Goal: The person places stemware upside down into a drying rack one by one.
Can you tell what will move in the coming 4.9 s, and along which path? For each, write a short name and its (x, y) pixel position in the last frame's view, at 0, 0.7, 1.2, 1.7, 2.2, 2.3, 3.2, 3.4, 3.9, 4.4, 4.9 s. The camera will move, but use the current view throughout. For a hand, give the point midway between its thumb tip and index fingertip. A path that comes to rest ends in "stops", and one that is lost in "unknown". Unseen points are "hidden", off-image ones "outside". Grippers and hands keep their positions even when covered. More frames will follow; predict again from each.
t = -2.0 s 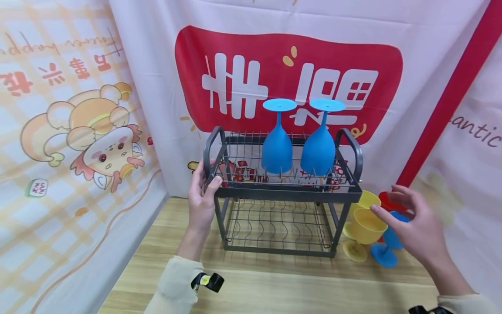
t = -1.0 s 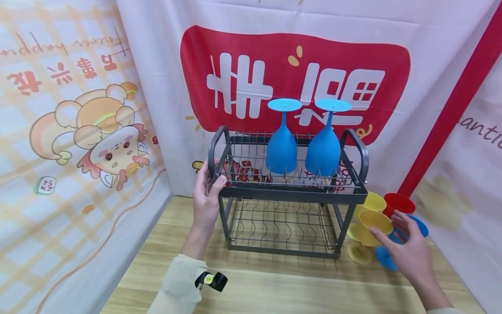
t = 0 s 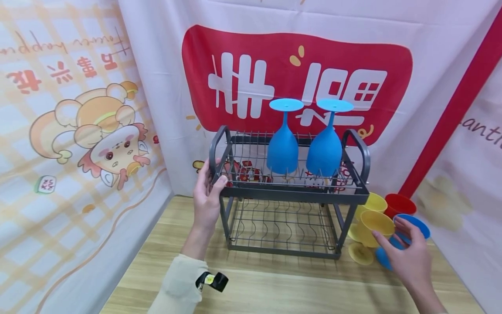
golden yellow plastic goblet: (371, 234) (371, 234) (370, 233) (367, 234) (377, 243) (379, 244) (373, 247) (359, 244) (329, 241) (300, 242) (290, 244)
left hand: (216, 166) (216, 166) (215, 167) (215, 166) (216, 167) (214, 169) (231, 216) (248, 224) (269, 232) (277, 236) (274, 238)
right hand: (384, 223) (383, 233) (371, 232) (369, 230) (377, 237) (380, 239) (366, 245) (352, 243) (319, 242) (289, 244) (278, 246)

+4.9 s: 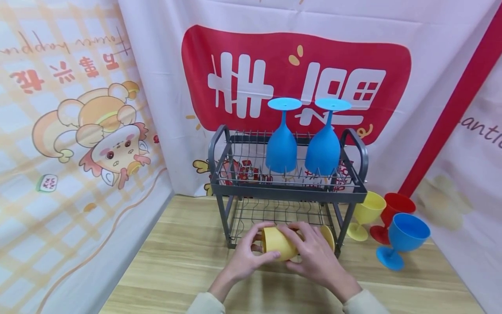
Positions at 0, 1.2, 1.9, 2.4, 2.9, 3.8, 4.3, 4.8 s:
golden yellow plastic goblet: (289, 242) (287, 234) (288, 240) (291, 243) (310, 245) (356, 248) (367, 232) (384, 226)
left hand: (273, 237) (265, 237) (280, 248) (282, 249) (223, 205) (214, 162) stops
right hand: (277, 244) (287, 240) (285, 241) (286, 243) (304, 242) (350, 244) (363, 230) (382, 224)

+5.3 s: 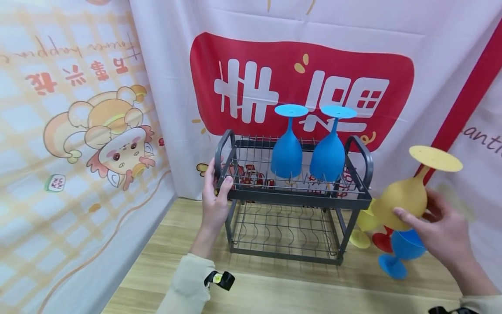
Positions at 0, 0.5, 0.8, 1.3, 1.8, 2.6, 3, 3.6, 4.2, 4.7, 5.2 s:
golden yellow plastic goblet: (406, 196) (413, 172) (405, 161) (355, 150) (308, 145) (256, 140) (248, 135) (246, 143) (248, 144) stops
right hand: (401, 195) (407, 171) (398, 161) (350, 150) (304, 145) (252, 141) (243, 137) (242, 149) stops

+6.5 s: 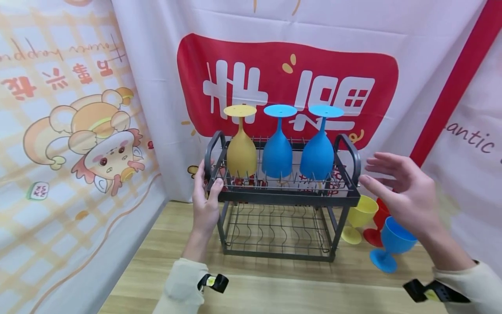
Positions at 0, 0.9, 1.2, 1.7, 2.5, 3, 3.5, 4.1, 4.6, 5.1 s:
blue plastic goblet: (395, 242) (395, 242) (395, 242) (394, 240) (396, 239) (400, 234) (394, 236) (355, 242) (318, 243) (296, 246)
left hand: (210, 168) (210, 169) (210, 168) (210, 168) (210, 168) (209, 169) (209, 195) (257, 231) (278, 240) (275, 241)
right hand: (362, 167) (408, 215) (405, 226) (397, 236) (398, 233) (398, 227) (388, 232) (346, 243) (305, 245) (283, 248)

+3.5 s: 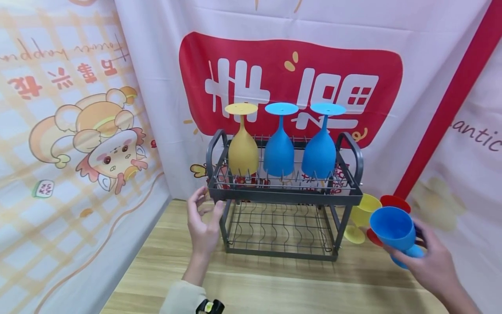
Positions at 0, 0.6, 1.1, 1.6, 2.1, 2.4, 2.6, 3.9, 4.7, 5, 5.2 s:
blue plastic goblet: (397, 235) (357, 241) (318, 243) (297, 245) (296, 249) (296, 248) (294, 245) (290, 247) (293, 251) (299, 252) (304, 253)
left hand: (211, 194) (258, 229) (280, 239) (277, 240) (277, 245) (276, 246) (274, 246) (282, 256) (286, 259) (266, 246) (235, 233)
right hand: (391, 232) (348, 242) (307, 244) (285, 248) (282, 251) (286, 252) (291, 251) (291, 247) (289, 252) (295, 248) (301, 248)

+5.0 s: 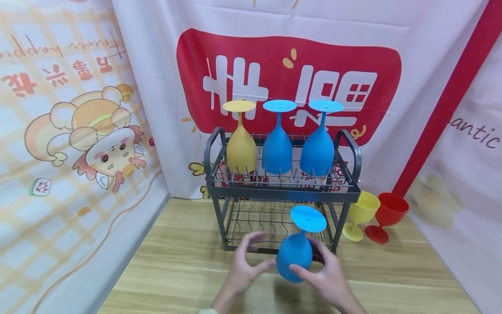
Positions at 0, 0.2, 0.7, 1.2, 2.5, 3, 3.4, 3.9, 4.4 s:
blue plastic goblet: (297, 249) (302, 250) (308, 248) (310, 235) (310, 211) stops
left hand: (265, 243) (233, 231) (224, 228) stops
right hand: (294, 246) (299, 245) (305, 245) (307, 232) (307, 211) (307, 213) (309, 214) (313, 231) (352, 234)

